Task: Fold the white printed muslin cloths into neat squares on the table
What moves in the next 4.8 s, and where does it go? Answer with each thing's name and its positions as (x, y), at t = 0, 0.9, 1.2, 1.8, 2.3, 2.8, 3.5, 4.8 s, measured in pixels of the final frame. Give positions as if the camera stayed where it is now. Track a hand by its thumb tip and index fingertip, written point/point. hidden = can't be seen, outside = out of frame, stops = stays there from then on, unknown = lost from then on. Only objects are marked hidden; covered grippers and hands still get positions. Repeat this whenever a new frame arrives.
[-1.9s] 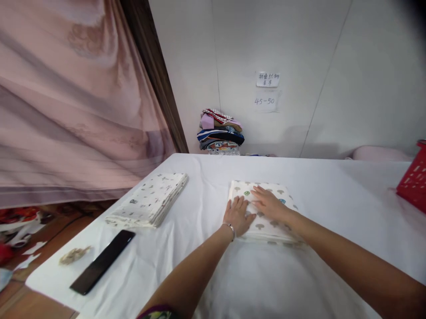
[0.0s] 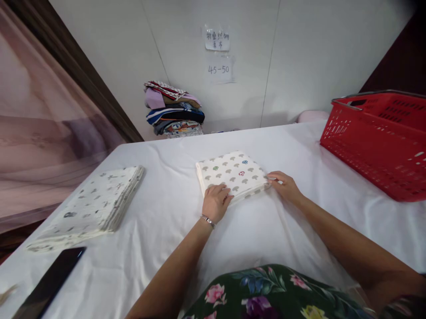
white mushroom-print muslin cloth: (232, 175) (231, 174) (230, 175) (231, 179) (231, 180) (231, 178) (235, 191) (242, 196)
left hand: (231, 196)/(232, 191) (233, 198)/(233, 192) (231, 199)/(232, 193) (223, 206)/(226, 197) (222, 206)/(223, 198) (211, 190)/(201, 183) (206, 195)/(198, 188) (215, 206)/(203, 204)
right hand: (270, 180)/(266, 177) (266, 184)/(262, 175) (268, 184)/(263, 176) (268, 185)/(263, 177) (254, 195)/(251, 182) (250, 174)/(256, 166) (239, 172)/(238, 161) (256, 186)/(261, 181)

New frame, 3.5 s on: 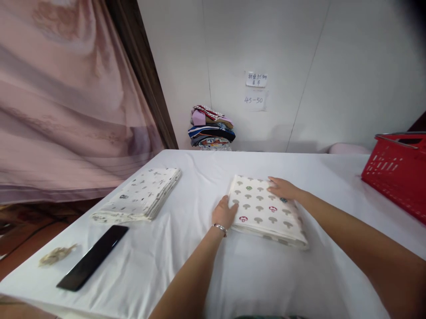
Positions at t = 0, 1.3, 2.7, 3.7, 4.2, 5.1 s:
white mushroom-print muslin cloth: (264, 207) (272, 215) (260, 205) (255, 214) (259, 212) (264, 203)
left hand: (235, 204)/(228, 196) (245, 217)/(231, 214) (240, 195)/(237, 200) (248, 200)/(241, 201) (247, 196)/(248, 197) (247, 199)/(255, 197)
right hand: (269, 189)/(267, 179) (288, 207)/(292, 204) (285, 200)/(282, 200) (257, 206)/(257, 201) (253, 207)/(261, 189) (264, 208)/(264, 189)

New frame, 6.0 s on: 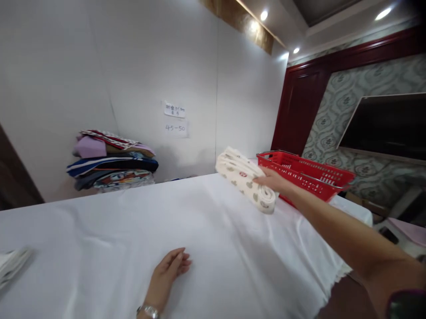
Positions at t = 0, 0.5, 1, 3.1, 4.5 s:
white mushroom-print muslin cloth: (245, 178) (312, 160) hidden hidden hidden
white muslin cloth with small scattered prints: (11, 266) hidden hidden (197, 235) (190, 253)
left hand: (183, 254)/(185, 251) (179, 255)/(179, 253) (182, 255)/(179, 254) (197, 264)/(197, 249) (134, 264)/(119, 266)
right hand: (254, 182)/(250, 172) (316, 157)/(313, 152) (298, 167)/(301, 163) unknown

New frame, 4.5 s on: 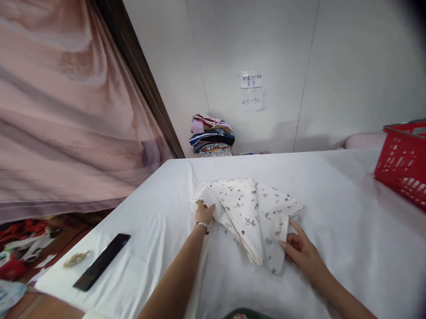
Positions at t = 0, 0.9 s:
white muslin cloth with small scattered prints: (248, 217) (253, 224)
left hand: (213, 204)/(207, 201) (222, 237)/(220, 264)
right hand: (282, 240)/(288, 219) (318, 235)/(314, 222)

